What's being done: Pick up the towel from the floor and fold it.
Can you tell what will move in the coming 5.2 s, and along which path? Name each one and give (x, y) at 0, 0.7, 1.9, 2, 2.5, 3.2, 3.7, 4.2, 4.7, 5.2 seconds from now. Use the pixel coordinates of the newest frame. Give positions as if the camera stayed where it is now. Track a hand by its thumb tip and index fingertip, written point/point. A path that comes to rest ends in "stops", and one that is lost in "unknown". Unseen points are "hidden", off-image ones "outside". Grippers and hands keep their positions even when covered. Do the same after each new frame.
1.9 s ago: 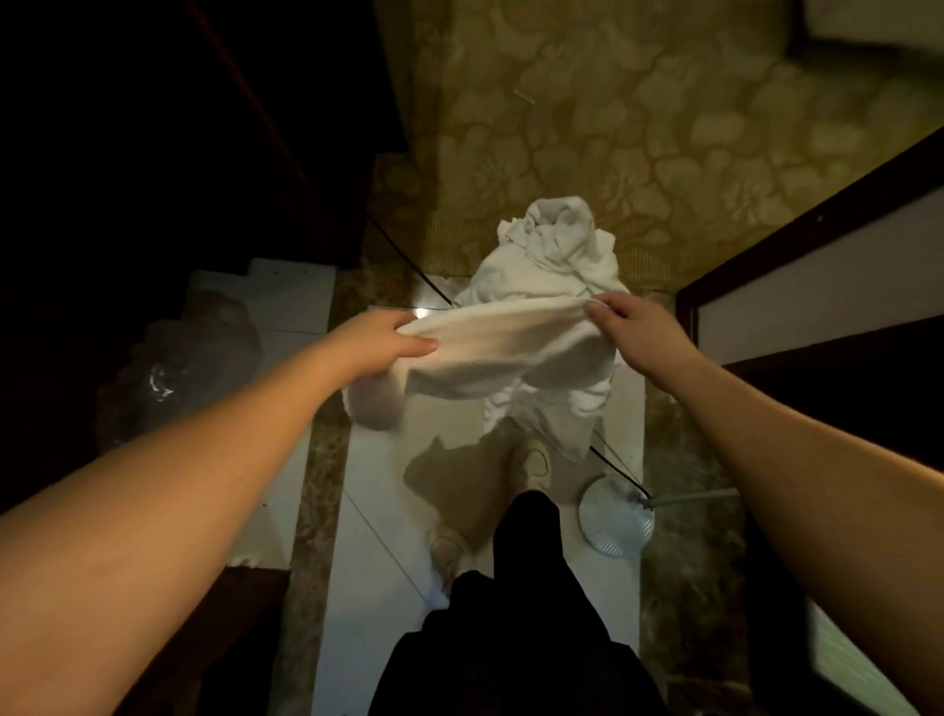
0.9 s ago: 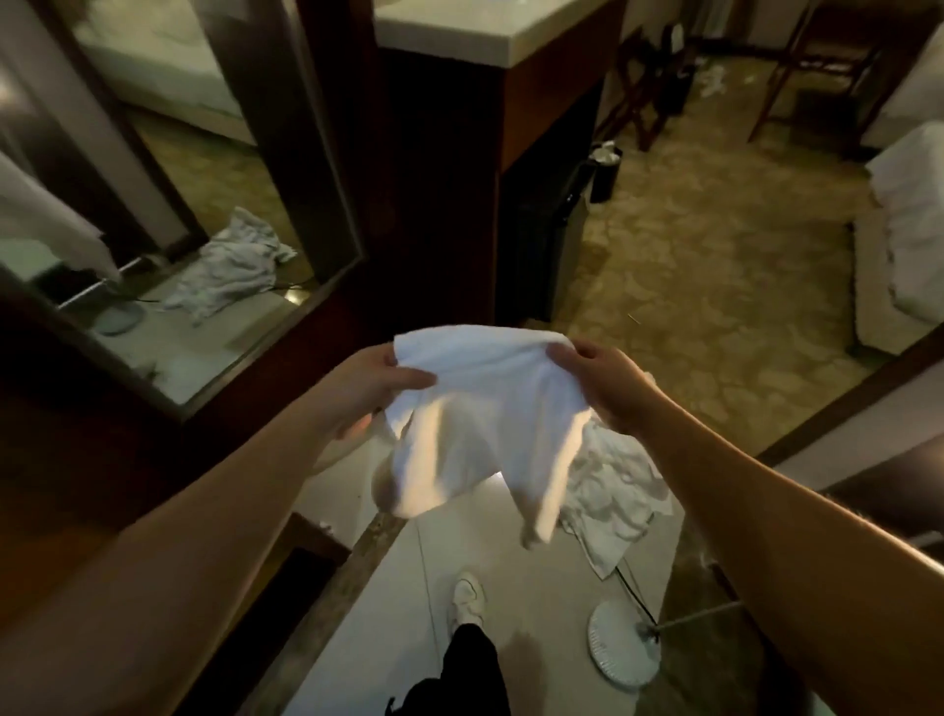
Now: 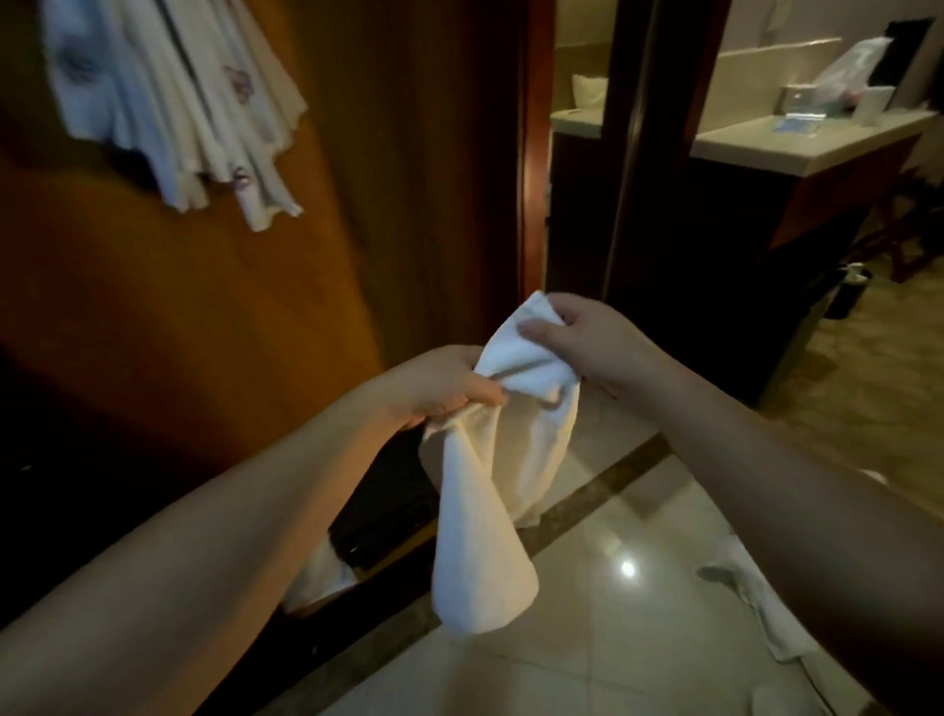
white towel with flower embroidery: (494, 465) (262, 617) outside outside outside outside outside outside outside outside
left hand: (505, 402)/(517, 384) (29, 535)/(60, 522) outside outside/(3, 607) outside/(14, 687) outside outside outside outside outside
right hand: (516, 317)/(518, 325) (318, 290)/(325, 294) (221, 544)/(218, 555) (138, 578)/(123, 597) outside outside (121, 591)/(108, 590) (102, 554)/(141, 534) outside/(60, 478) (11, 465)/(75, 439)

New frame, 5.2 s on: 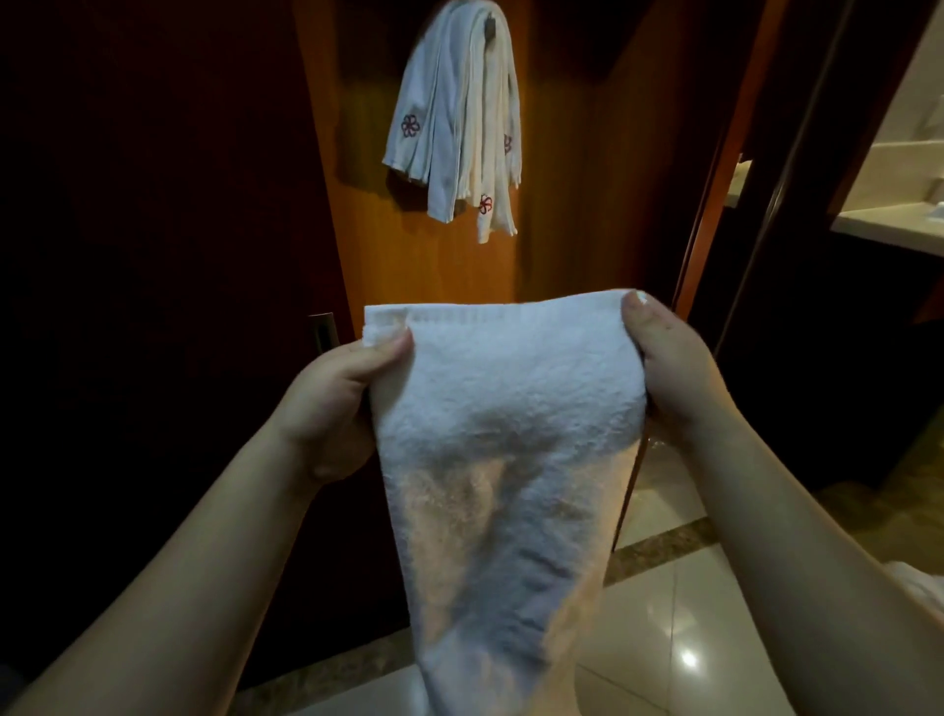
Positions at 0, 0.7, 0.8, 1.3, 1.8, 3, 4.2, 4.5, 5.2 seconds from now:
white towel with flower embroidery: (509, 487) (491, 533) (492, 535) (503, 588) (492, 584) (505, 534) (477, 396) (479, 383) (511, 366)
left hand: (412, 332)/(446, 336) (413, 417)/(439, 419) (414, 427)/(435, 430) (471, 476)/(494, 464) (475, 465)/(502, 458) (478, 408)/(476, 388) (473, 201)/(474, 208) (477, 175)/(483, 184) (474, 133)/(483, 144)
right hand: (625, 286)/(585, 298) (558, 416)/(540, 420) (552, 423)/(533, 432) (510, 471)/(489, 469) (498, 479)/(471, 476) (542, 391)/(503, 416) (489, 427)/(514, 401) (509, 395)/(508, 404) (543, 404)/(505, 393)

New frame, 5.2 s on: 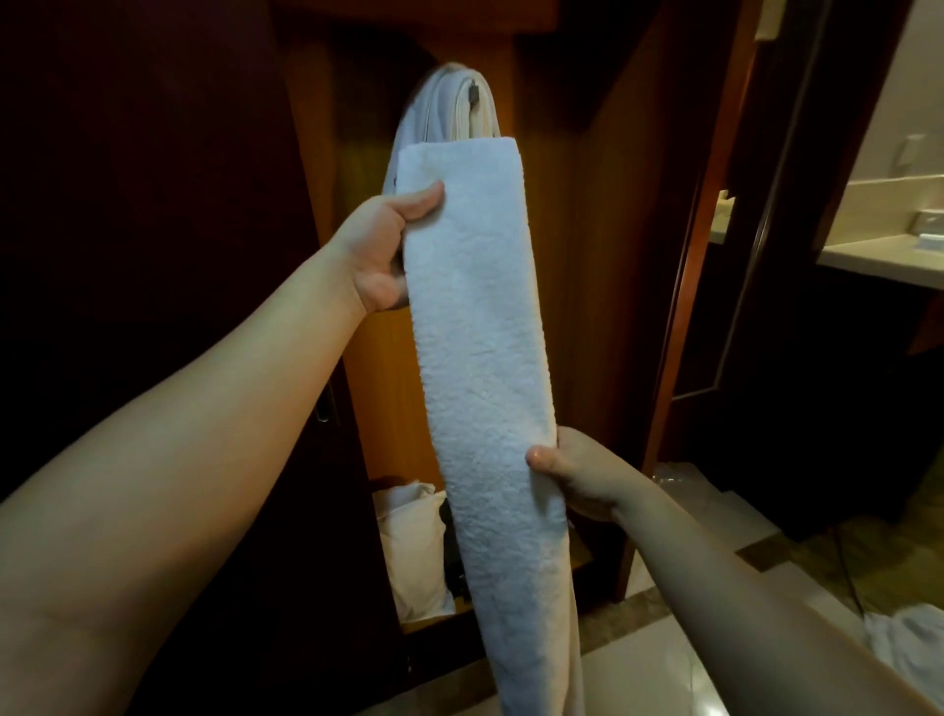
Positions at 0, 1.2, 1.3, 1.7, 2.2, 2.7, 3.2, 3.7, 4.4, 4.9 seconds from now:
white towel with flower embroidery: (494, 421) (516, 480) (513, 454) (540, 373) (511, 300) (523, 282) (563, 329) (527, 298) (567, 352) (545, 282)
left hand: (450, 199)/(461, 206) (450, 306)/(464, 328) (452, 321)/(462, 362) (470, 361)/(474, 360) (509, 378)/(475, 324) (477, 389)/(481, 348) (384, 446)/(395, 442) (356, 371)/(366, 374) (345, 442)/(352, 456) (451, 512)/(450, 477)
right hand: (524, 462)/(491, 446) (534, 442)/(497, 458) (533, 400)/(499, 413) (598, 311)/(550, 323) (515, 256)/(509, 272) (548, 243)/(552, 255) (621, 287)/(623, 295) (632, 274)/(635, 285) (658, 307)/(639, 307) (604, 252)/(575, 259)

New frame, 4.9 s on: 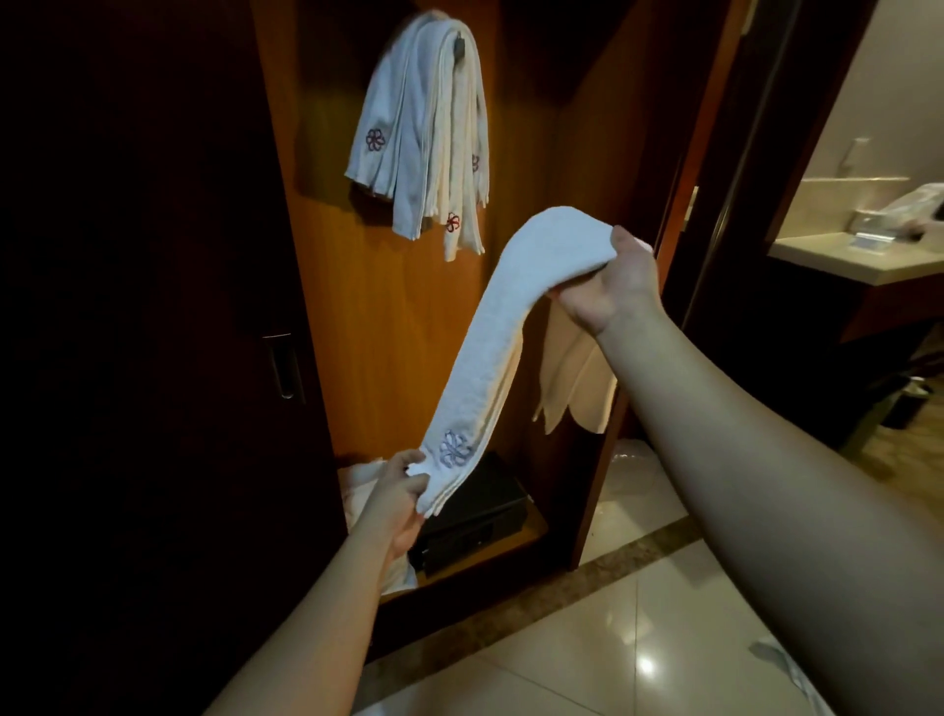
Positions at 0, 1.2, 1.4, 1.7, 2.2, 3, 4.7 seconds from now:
white towel with flower embroidery: (538, 258) (476, 130) (486, 101) (507, 44) outside outside (405, 36)
left hand: (431, 494)/(430, 458) (424, 153)/(445, 177) (425, 107)/(441, 132) (448, 34)/(451, 74) outside outside/(419, 13) (388, 77)/(401, 92)
right hand: (604, 230)/(571, 236) (546, 144)/(549, 166) (545, 125)/(543, 154) (542, 70)/(536, 104) outside outside/(454, 4) (474, 72)/(460, 84)

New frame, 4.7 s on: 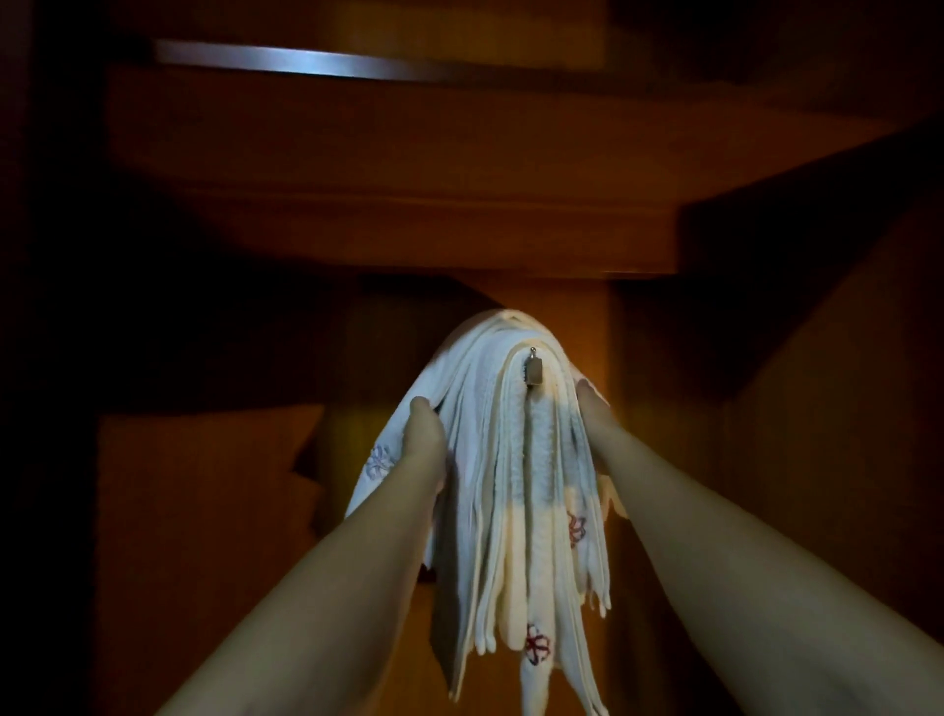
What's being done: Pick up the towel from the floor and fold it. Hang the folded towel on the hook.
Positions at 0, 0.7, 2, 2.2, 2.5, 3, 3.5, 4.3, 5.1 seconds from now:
left hand: (436, 401)/(461, 413) (435, 595)/(441, 608) unknown
right hand: (572, 381)/(552, 397) (636, 602)/(631, 613) unknown

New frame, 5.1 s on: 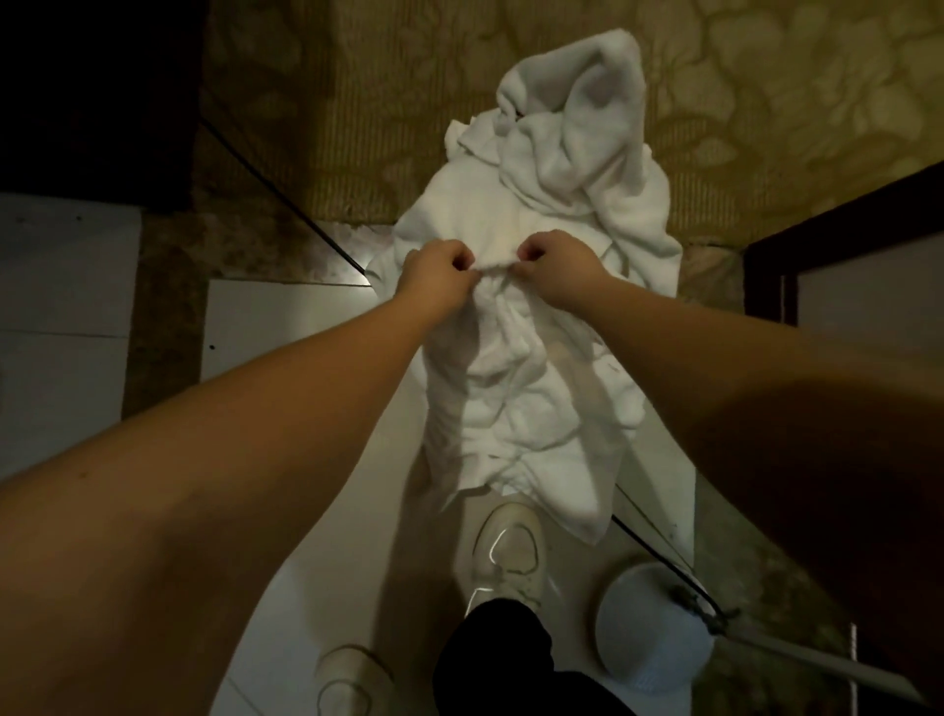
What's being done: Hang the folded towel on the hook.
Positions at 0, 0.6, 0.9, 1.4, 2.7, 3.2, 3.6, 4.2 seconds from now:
white towel: (538, 185) (452, 445) hidden hidden hidden hidden hidden hidden
left hand: (476, 271)/(470, 270) (356, 365)/(344, 368) unknown
right hand: (513, 264)/(519, 266) (504, 292)/(505, 311) unknown

